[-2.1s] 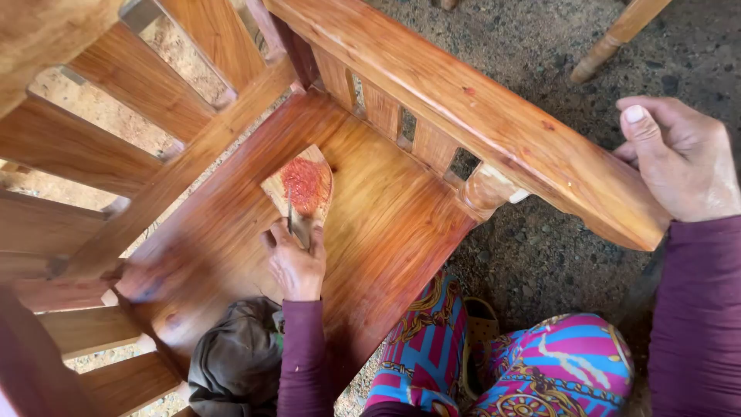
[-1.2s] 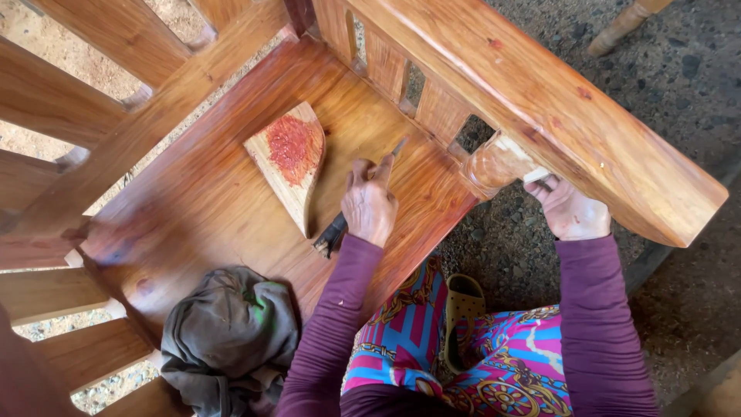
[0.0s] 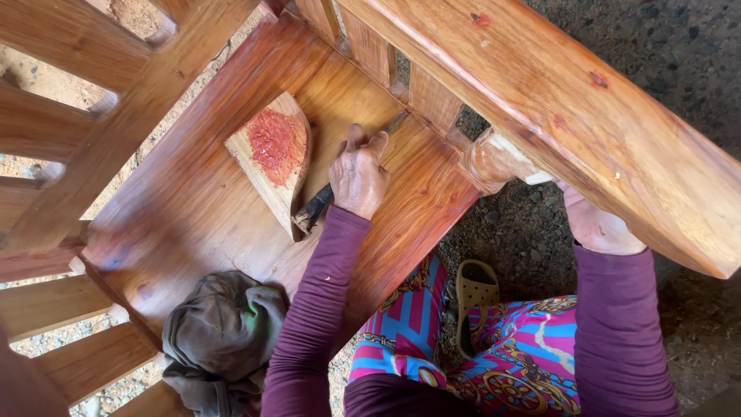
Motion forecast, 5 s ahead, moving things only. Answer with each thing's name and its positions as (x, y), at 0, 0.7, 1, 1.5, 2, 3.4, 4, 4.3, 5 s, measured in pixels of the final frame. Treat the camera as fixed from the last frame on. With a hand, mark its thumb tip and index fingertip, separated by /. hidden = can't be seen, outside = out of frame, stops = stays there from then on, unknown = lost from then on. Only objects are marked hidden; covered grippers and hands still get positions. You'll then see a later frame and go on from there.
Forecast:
black-handled chisel: (351, 169) (350, 169) (343, 168) (303, 216) (282, 239) (267, 272) (267, 272) (267, 272) (265, 231)
gray cloth bundle with green patch: (223, 339) (223, 339) (223, 339) (223, 339) (223, 339) (308, 317) (146, 367) (148, 370) hidden
left hand: (377, 163)/(385, 135) (376, 155)/(382, 150) (368, 159)/(379, 142) (307, 211)/(305, 181) (283, 246)/(273, 225) (395, 289)/(387, 285) (139, 356)/(109, 360) (293, 287)/(257, 263) (269, 265)/(246, 248)
right hand: (624, 152)/(600, 119) (563, 174)/(553, 175) (548, 211)/(540, 214) (473, 225)/(452, 212) (439, 180)/(369, 220) (392, 280)/(349, 251) (395, 284)/(391, 283) (541, 284)/(537, 273) (526, 196)/(508, 175)

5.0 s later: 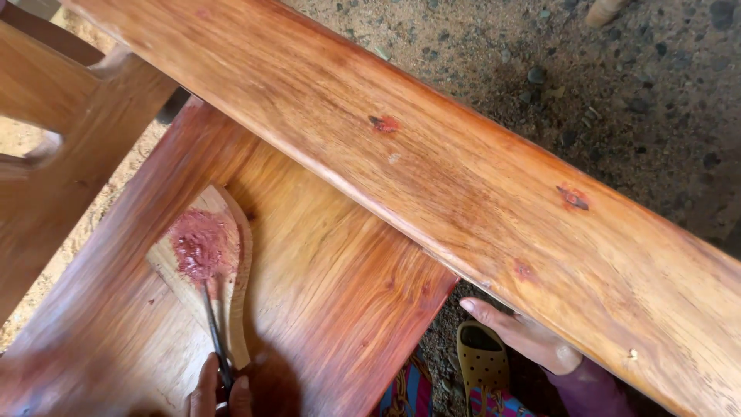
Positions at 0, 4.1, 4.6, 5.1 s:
black-handled chisel: (221, 359) hidden (329, 389) (299, 328)
right hand: (535, 290)/(512, 254) (495, 329)/(498, 275) (497, 295)/(495, 254) (504, 283)/(497, 245)

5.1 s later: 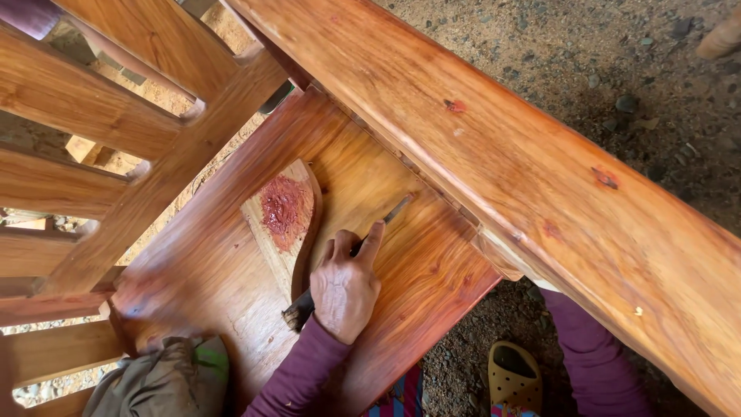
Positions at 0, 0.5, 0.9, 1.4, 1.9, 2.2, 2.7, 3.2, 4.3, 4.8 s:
black-handled chisel: (348, 257) (361, 244) (359, 243) (356, 238) (328, 246) (333, 229) (340, 226) (346, 227) (358, 235) (359, 232)
left hand: (361, 270)/(376, 221) (374, 259)/(386, 209) (371, 254)/(387, 209) (379, 262)/(388, 205) (357, 239)/(371, 207) (378, 224)/(379, 213) (387, 213)/(380, 212) (393, 223)/(387, 215) (402, 234)/(395, 225) (404, 229)/(398, 218)
right hand: (545, 287)/(543, 248) (558, 290)/(552, 253) (567, 287)/(556, 251) (561, 242)/(544, 208) (585, 234)/(560, 201) (544, 223)/(559, 196) (543, 242)/(542, 203) (543, 236)/(512, 201) (645, 233)/(564, 188) (566, 204)/(574, 181)

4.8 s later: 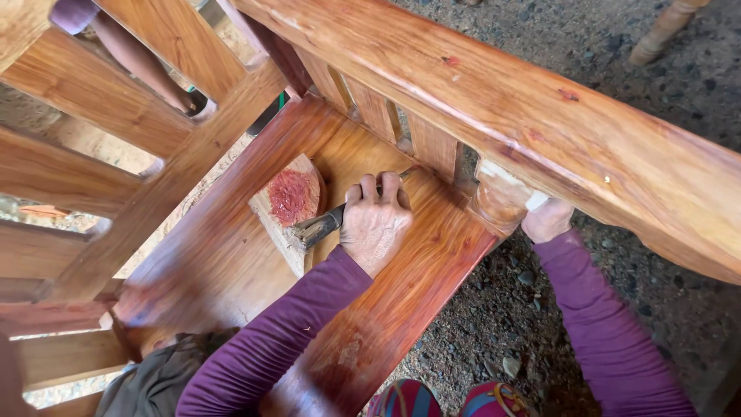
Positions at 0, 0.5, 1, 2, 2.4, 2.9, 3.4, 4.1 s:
black-handled chisel: (353, 206) (351, 208) (364, 204) (319, 204) (358, 220) (360, 219) (366, 217) (199, 269)
left hand: (392, 201)/(386, 192) (395, 200)/(389, 192) (399, 203)/(392, 197) (359, 199)/(372, 177) (376, 223)/(392, 186) (382, 224)/(397, 184) (385, 228)/(398, 187) (255, 237)/(252, 247)
right hand: (523, 180)/(527, 159) (522, 178)/(530, 156) (527, 179)/(535, 152) (532, 176)/(531, 155) (526, 180)/(531, 157) (519, 175)/(534, 150) (539, 169)/(536, 143) (559, 160)/(538, 132)

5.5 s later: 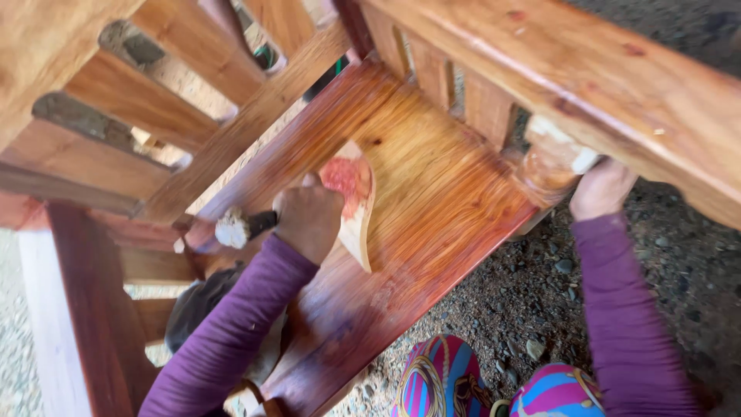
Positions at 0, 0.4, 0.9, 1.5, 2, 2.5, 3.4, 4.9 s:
black-handled chisel: (278, 217) (312, 225) (295, 237) (383, 194) (405, 181) (409, 180) (411, 176) (400, 152)
wooden palette with red putty: (350, 197) (350, 197) (354, 213) (353, 229) (326, 242) (327, 239) (326, 236) (318, 233)
left hand: (328, 202)/(326, 206) (339, 227)/(335, 226) (338, 238)/(337, 242) (405, 189)/(422, 173) (421, 178)/(439, 152) (426, 173)/(444, 150) (425, 183)/(447, 153) (435, 146)/(436, 147)
right hand: (629, 138)/(613, 120) (368, 309)/(393, 265) (374, 279)/(387, 278) (376, 294)/(385, 285) (376, 313)/(384, 302) stops

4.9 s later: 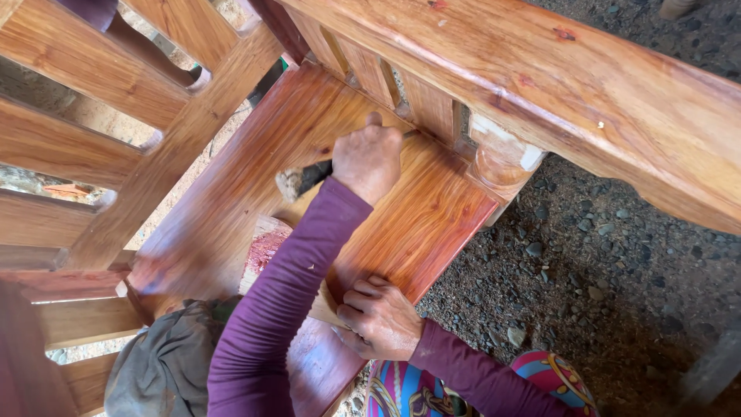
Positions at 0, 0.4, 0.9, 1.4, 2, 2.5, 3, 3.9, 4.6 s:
black-handled chisel: (347, 160) (352, 166) (335, 166) (347, 182) (358, 184) (330, 177) (328, 117) (344, 114) (304, 122)
wooden palette with red putty: (270, 261) (274, 259) (275, 262) (276, 262) (277, 261) (295, 279) (300, 279) (294, 275) (291, 273)
left hand: (383, 150)/(384, 150) (389, 158)/(389, 158) (376, 155)/(379, 157) (374, 176)/(387, 151) (378, 181)/(392, 150) (351, 176)/(376, 141) (347, 137)/(380, 124) (349, 135)/(383, 122) (339, 130)/(363, 113)

